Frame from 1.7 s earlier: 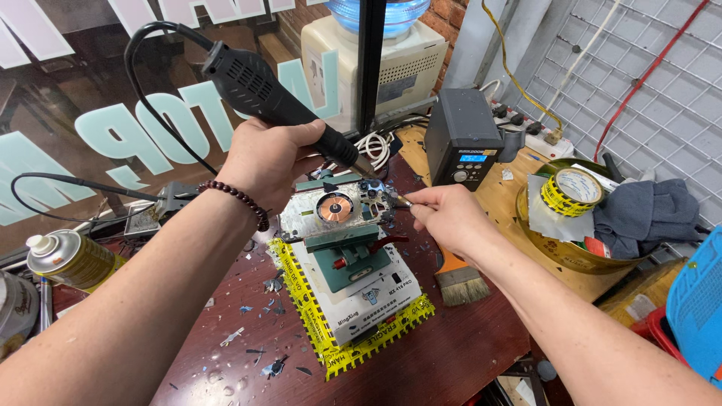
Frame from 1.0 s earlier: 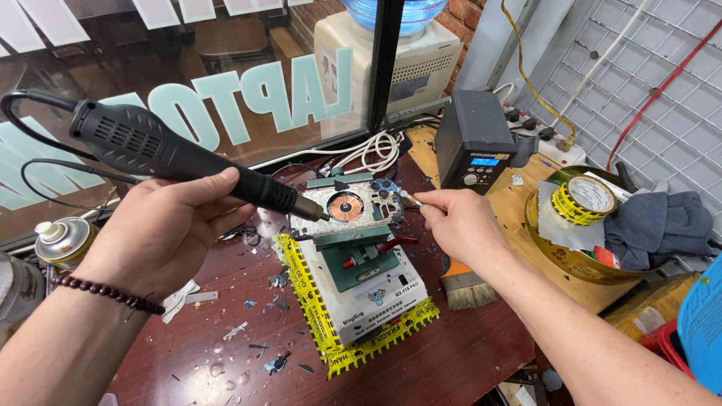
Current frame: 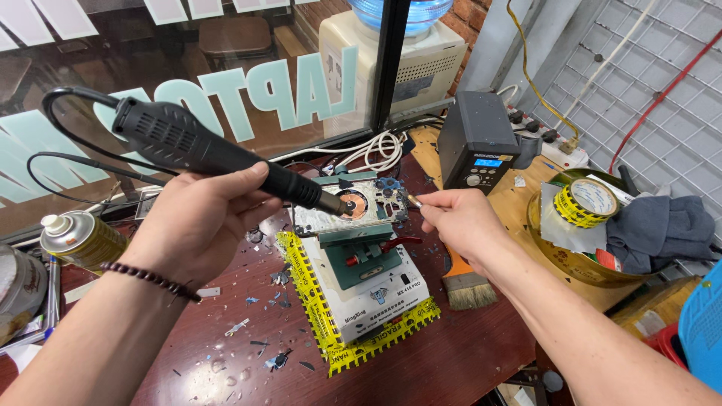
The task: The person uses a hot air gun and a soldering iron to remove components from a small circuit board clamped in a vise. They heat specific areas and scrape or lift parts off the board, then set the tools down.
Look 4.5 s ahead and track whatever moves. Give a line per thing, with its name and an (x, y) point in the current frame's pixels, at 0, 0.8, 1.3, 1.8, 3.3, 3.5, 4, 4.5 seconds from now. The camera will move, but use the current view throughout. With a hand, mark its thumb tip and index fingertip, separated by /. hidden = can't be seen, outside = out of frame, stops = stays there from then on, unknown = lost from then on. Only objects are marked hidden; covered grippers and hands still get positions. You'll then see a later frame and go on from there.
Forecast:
black hot air gun: (226, 158) (306, 105) (305, 101) (299, 101) (262, 118) (246, 139) (216, 185) (228, 201)
metal precision knife: (414, 201) (414, 203) (413, 203) (412, 203) (413, 169) (403, 158) (444, 181) (409, 172)
left hand: (255, 170)/(257, 169) (338, 125)/(332, 120) (337, 122)/(332, 120) (333, 120)/(328, 118) (294, 133)/(293, 132) (282, 154)/(284, 154) (248, 197)/(250, 196) (263, 210)/(262, 209)
right hand: (419, 208)/(413, 204) (422, 214)/(415, 205) (422, 214)/(414, 207) (418, 214)/(409, 208) (400, 186)/(403, 170) (391, 180)/(392, 163) (430, 191)/(430, 186) (398, 186)/(408, 189)

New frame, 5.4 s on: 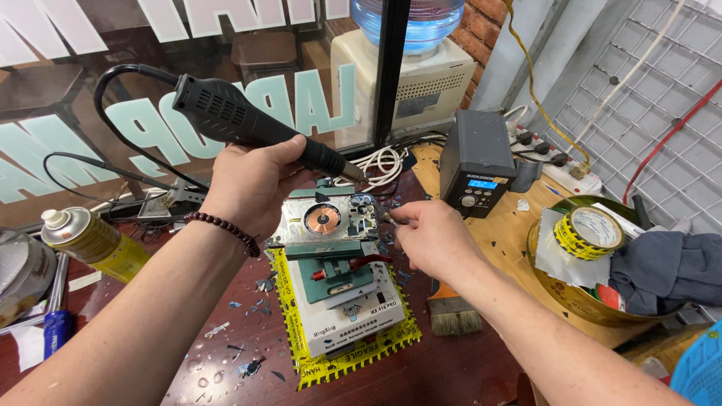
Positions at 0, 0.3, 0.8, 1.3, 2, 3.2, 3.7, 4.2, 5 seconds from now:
black hot air gun: (263, 130) (271, 128) (276, 126) (282, 122) (278, 123) (288, 121) (283, 118) (285, 116) (268, 119)
metal precision knife: (389, 218) (397, 213) (391, 218) (394, 211) (382, 212) (397, 206) (397, 207) (403, 209) (394, 203)
left hand: (297, 140)/(295, 136) (301, 138)/(298, 134) (302, 139)/(298, 135) (310, 134)/(303, 128) (307, 134)/(303, 130) (316, 134)/(305, 126) (311, 130)/(303, 127) (313, 130)/(304, 125) (293, 131)/(291, 131)
right hand: (403, 231)/(391, 218) (406, 225)/(399, 210) (403, 231)/(393, 218) (406, 215)/(395, 209) (401, 232)/(391, 219) (416, 215)/(404, 204) (413, 216)/(405, 208) (412, 214)/(403, 209) (409, 210)/(400, 209)

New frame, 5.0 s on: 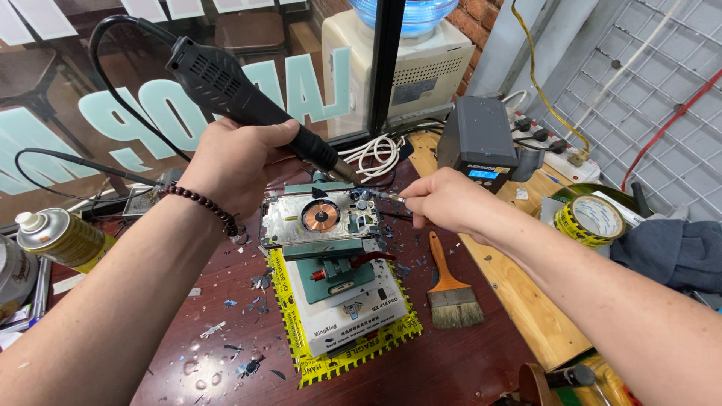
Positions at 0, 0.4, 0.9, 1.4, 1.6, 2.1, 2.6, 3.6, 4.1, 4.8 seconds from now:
black hot air gun: (259, 111) (252, 120) (249, 128) (232, 130) (232, 133) (233, 136) (233, 140) (218, 144) (229, 141) (240, 142)
metal precision knife: (395, 197) (390, 196) (382, 197) (384, 184) (382, 182) (373, 188) (381, 183) (380, 174) (379, 181) (378, 181)
left hand: (288, 124)/(286, 123) (285, 134)/(288, 134) (283, 137)/(279, 136) (270, 138)/(265, 138) (270, 141)/(268, 141) (272, 147)/(270, 149) (272, 151)/(268, 149) (257, 152)/(255, 152) (264, 145)/(262, 146) (272, 147)/(271, 148)
right hand: (410, 204)/(401, 203) (408, 204)/(397, 199) (396, 194)/(386, 194) (406, 180)/(396, 178) (399, 181)/(390, 180) (388, 187)/(382, 191) (399, 183)/(388, 179) (400, 172)/(387, 168) (398, 177)/(385, 172) (396, 178)/(387, 175)

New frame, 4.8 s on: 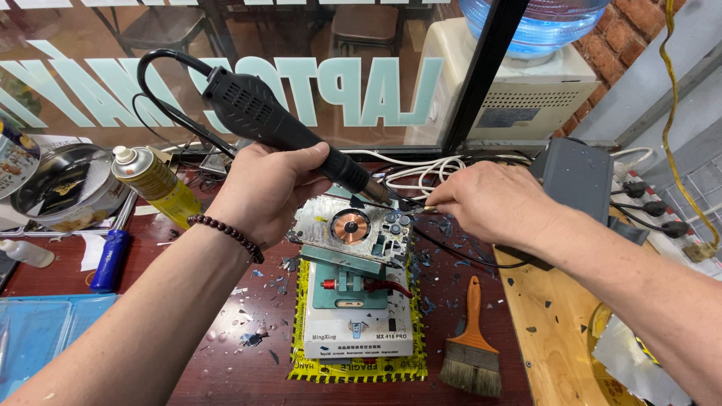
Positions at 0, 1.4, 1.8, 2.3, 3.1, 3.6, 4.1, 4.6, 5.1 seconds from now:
black hot air gun: (291, 134) (282, 137) (284, 138) (287, 137) (281, 141) (267, 131) (266, 131) (328, 112) (357, 99)
metal precision knife: (423, 209) (422, 206) (417, 207) (426, 200) (403, 199) (411, 197) (407, 181) (431, 236) (430, 241)
left hand: (319, 147)/(320, 147) (312, 149)/(315, 150) (316, 151)/(317, 151) (316, 151)/(317, 151) (310, 154)/(313, 155) (296, 141)/(297, 142) (296, 142)/(296, 143) (356, 129)/(352, 127) (383, 128)/(383, 127)
right hand: (443, 212)/(435, 205) (437, 207)/(431, 201) (436, 207)/(422, 199) (444, 203)/(432, 194) (419, 197)/(408, 193) (422, 201)/(411, 190) (418, 183)/(408, 181) (440, 245)/(437, 233) (430, 252)/(431, 235)

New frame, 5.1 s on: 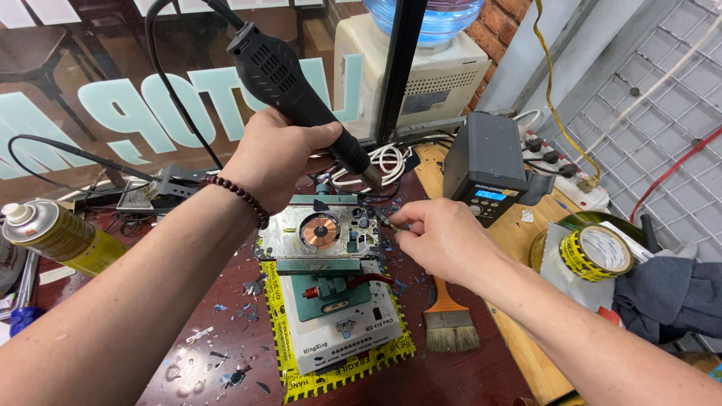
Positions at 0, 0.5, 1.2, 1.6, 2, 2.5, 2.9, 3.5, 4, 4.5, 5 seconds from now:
black hot air gun: (302, 104) (294, 110) (290, 115) (292, 117) (289, 115) (279, 119) (254, 115) (263, 121) (274, 124) (280, 122) (272, 120)
metal precision knife: (397, 227) (391, 222) (393, 226) (449, 258) (449, 258) (404, 219) (443, 231) (458, 202) (433, 254) (431, 255) (449, 229)
left hand: (335, 129)/(332, 128) (326, 126)/(326, 125) (322, 132)/(314, 127) (324, 136)/(319, 133) (321, 135)/(316, 133) (313, 136)/(312, 137) (286, 125)/(288, 129) (293, 129)/(290, 131) (304, 137)/(300, 135) (311, 135)/(310, 136) (304, 129)/(301, 131)
right hand: (400, 236)/(396, 221) (401, 227)/(392, 217) (403, 232)/(392, 224) (397, 230)/(405, 241) (395, 228)/(404, 241) (407, 219)/(418, 232) (410, 215)/(409, 206) (426, 185)/(412, 198) (400, 238)/(389, 224) (400, 243)/(392, 228) (412, 213)/(403, 199)

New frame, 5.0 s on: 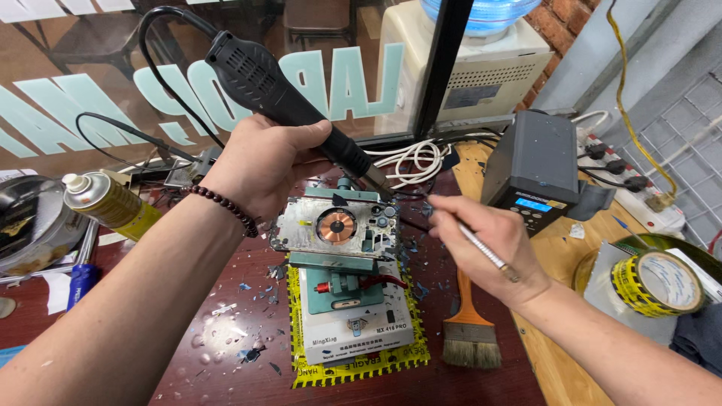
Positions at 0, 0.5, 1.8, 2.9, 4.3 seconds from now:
black hot air gun: (293, 111) (282, 111) (287, 127) (293, 127) (324, 116)
metal precision knife: (474, 239) (451, 147) (373, 138) (393, 138) (496, 186)
left hand: (324, 122)/(322, 124) (309, 120)/(311, 122) (318, 136)/(320, 139) (324, 138)/(319, 137) (349, 124)/(345, 130)
right hand: (434, 218)/(426, 201) (429, 158)/(422, 164) (373, 171)/(378, 173) (380, 169)/(381, 175) (465, 190)/(454, 183)

